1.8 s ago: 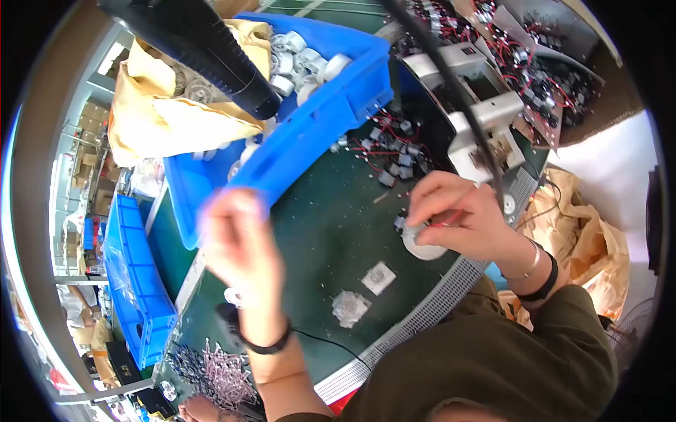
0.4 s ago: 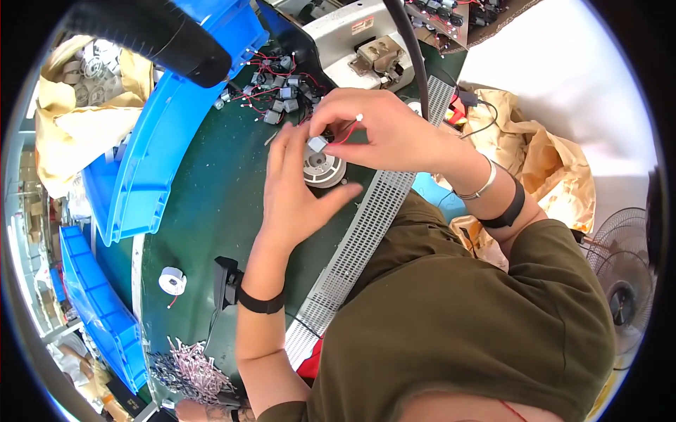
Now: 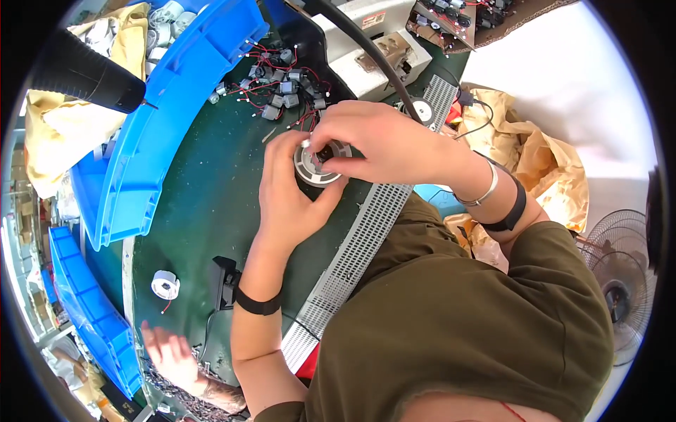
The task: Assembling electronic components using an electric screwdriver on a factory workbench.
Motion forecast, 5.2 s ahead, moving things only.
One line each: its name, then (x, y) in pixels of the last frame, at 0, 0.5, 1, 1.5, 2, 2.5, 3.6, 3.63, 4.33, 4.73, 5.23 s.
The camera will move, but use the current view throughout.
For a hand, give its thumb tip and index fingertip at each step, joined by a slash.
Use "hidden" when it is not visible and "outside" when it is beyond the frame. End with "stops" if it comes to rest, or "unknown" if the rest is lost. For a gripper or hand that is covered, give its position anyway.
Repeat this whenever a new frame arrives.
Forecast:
black electric screwdriver: (84, 72) (84, 72) outside (426, 22) (437, 41) (347, 79) (354, 80) (352, 80) (347, 83) (352, 86) (344, 91)
round white plastic housing: (321, 162) (311, 165) (334, 155) (337, 147) (333, 149) (321, 156) (310, 160) (309, 162) (312, 170) (317, 163) (314, 158)
small motor with red and black wires: (323, 156) (311, 166) (331, 155) (334, 148) (331, 150) (321, 155) (308, 159) (308, 161) (311, 167) (316, 161) (313, 157)
left hand: (343, 181)/(306, 133) (346, 179)/(321, 149) (344, 176)/(327, 152) (330, 184)/(313, 158) (330, 185)/(314, 159) (339, 178)/(323, 154) (309, 165)/(290, 143) (310, 164)/(294, 143) (333, 172)/(308, 139) (338, 186)/(313, 150) (334, 179)/(322, 154)
right hand: (331, 165)/(320, 149) (190, 41)/outside unknown

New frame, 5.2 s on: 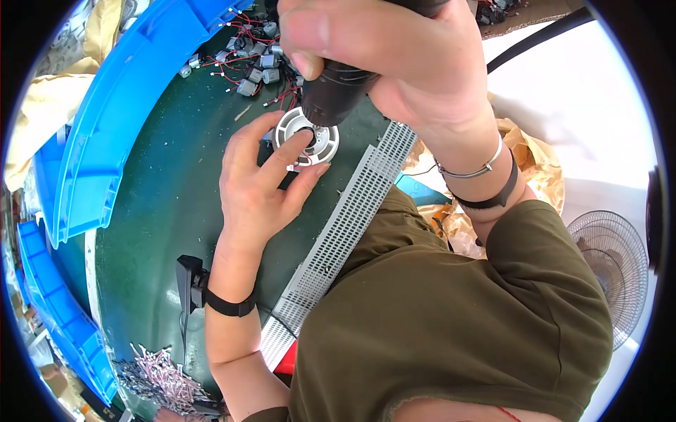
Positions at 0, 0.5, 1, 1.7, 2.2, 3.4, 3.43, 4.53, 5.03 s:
black electric screwdriver: (349, 61) outside outside outside hidden hidden hidden outside (452, 8)
round white plastic housing: (306, 137) (304, 153) (185, 230) (106, 299) hidden hidden hidden hidden hidden
small motor with red and black wires: (305, 136) (303, 153) (184, 230) (106, 299) hidden hidden hidden hidden hidden
small motor with red and black wires: hidden hidden hidden (165, 151) (283, 100) (320, 118) (315, 123) (297, 137) (290, 146)
left hand: (315, 165)/(304, 136) (315, 164)/(298, 138) (121, 211)/(94, 207) (144, 157)/(164, 130) unknown
right hand: (274, 47)/(289, 19) (302, 28)/(287, 0) outside (251, 15)/outside (265, 124)/(246, 95) (334, 128)/(325, 106) (330, 134)/(321, 113) unknown

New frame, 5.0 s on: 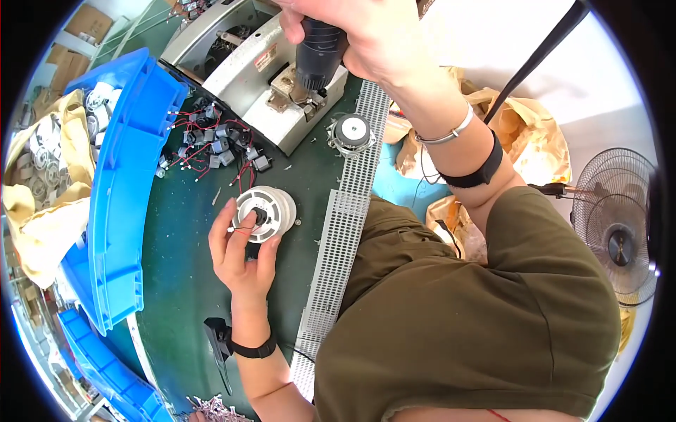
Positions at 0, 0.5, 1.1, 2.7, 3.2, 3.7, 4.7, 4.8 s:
black electric screwdriver: (322, 37) (329, 48) (336, 77) (240, 154) (237, 157) (272, 130) (224, 161) (217, 135)
left hand: (274, 231)/(251, 214) (274, 232)/(250, 213) (277, 225)/(256, 210) (287, 225)/(265, 210) stops
right hand: outside (270, 10)/outside outside (140, 200)/(109, 122) (146, 209)/(116, 124) (167, 75)/(147, 118) (143, 226)/(137, 198) (145, 226)/(124, 190)

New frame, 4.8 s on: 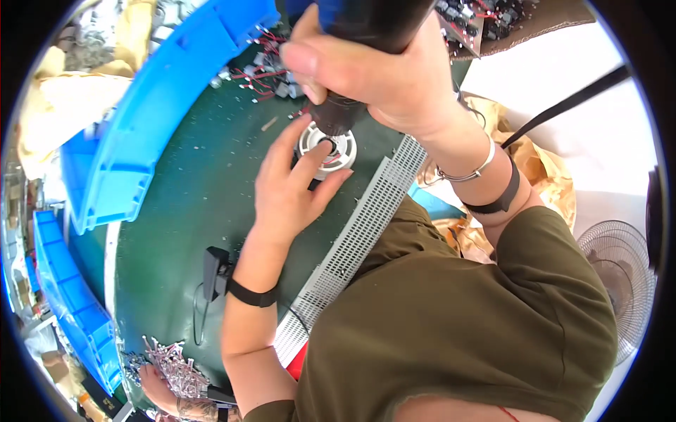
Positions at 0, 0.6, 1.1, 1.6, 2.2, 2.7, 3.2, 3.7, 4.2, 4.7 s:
black electric screwdriver: (359, 47) (343, 21) outside outside outside outside outside outside outside (435, 19)
round white plastic housing: (327, 148) (209, 262) (158, 324) (158, 324) (158, 324) (158, 324) (158, 324) (158, 324) hidden hidden
round white plastic housing: hidden hidden hidden hidden hidden (146, 110) (321, 145) stops
small motor with red and black wires: (327, 147) hidden hidden (158, 322) (158, 322) (158, 322) (158, 322) (158, 322) hidden hidden
small motor with red and black wires: hidden hidden hidden (237, 123) (280, 158) (317, 102) (337, 131) (323, 147) (324, 144) (314, 149)
left hand: (341, 171)/(327, 145) (160, 204)/(135, 190) (254, 115)/(251, 111) (224, 131)/(219, 126) (108, 55)/(112, 41) (156, 128)/(152, 104) (337, 168)/(312, 128) (346, 169)/(303, 117) (340, 170)/(332, 140) (321, 171)/(319, 145)
right hand: (275, 69)/(294, 19) outside (303, 71)/(307, 24) (240, 137)/(225, 114) (283, 167)/(265, 152) (324, 118)/(309, 93) (350, 138)/(336, 110) (337, 157)/(326, 139) unknown

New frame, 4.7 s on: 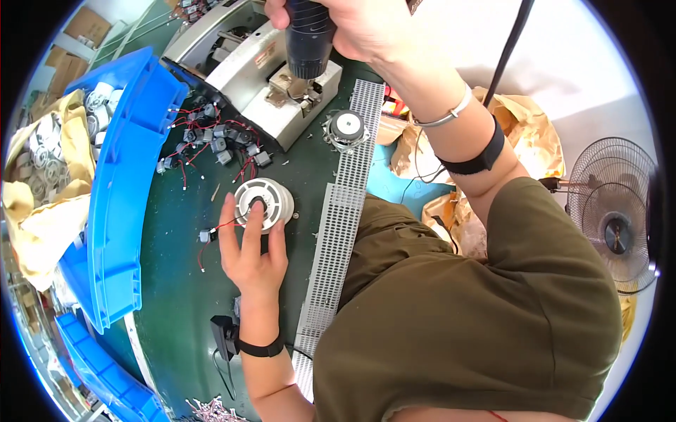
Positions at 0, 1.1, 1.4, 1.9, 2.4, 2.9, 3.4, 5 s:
black electric screwdriver: (311, 30) (264, 103) (252, 128) (252, 134) (252, 139) (218, 110) (204, 97) (64, 136)
round white plastic housing: (260, 204) (261, 202) (261, 202) (261, 202) (263, 200) (255, 211) (170, 354) (170, 354)
small motor with red and black wires: (258, 205) (253, 212) (251, 215) (250, 215) (251, 209) (239, 232) hidden hidden
small motor with red and black wires: (206, 235) (206, 235) (206, 235) (206, 235) (206, 235) (206, 235) (206, 235) (262, 139)
left hand: (274, 220)/(259, 202) (279, 216)/(261, 200) (282, 214)/(262, 198) (283, 215)/(262, 199) (285, 215)/(266, 198) (277, 218)/(248, 208) (182, 287)/(156, 294) (137, 239)/(143, 222)
right hand: outside (148, 95)/(156, 55) (137, 167)/(124, 104) unknown

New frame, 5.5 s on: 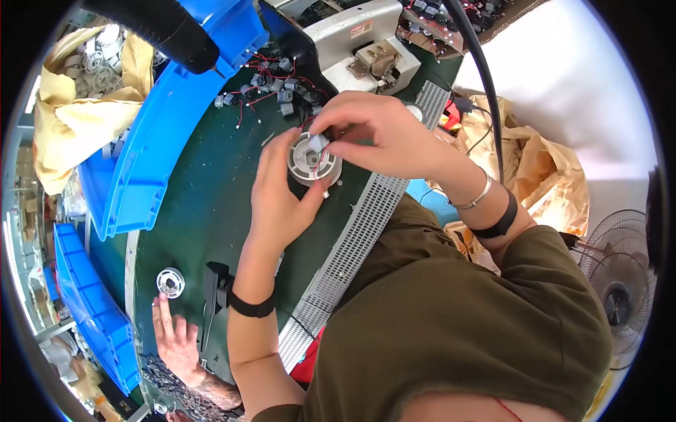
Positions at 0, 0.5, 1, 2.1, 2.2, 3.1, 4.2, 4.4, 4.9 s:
black electric screwdriver: (158, 26) (158, 26) (131, 48) (413, 37) (411, 38) (338, 76) (341, 86) (335, 87) (330, 83)
small motor with red and black wires: (318, 142) (314, 154) (324, 155) (303, 165) (303, 165) (317, 154) stops
left hand: (327, 181)/(298, 128) (333, 172)/(299, 125) (332, 175)/(324, 152) (322, 183)/(310, 156) (322, 183)/(310, 156) (328, 176)/(317, 153) stops
right hand: (333, 147)/(317, 123) (332, 159)/(321, 142) unknown

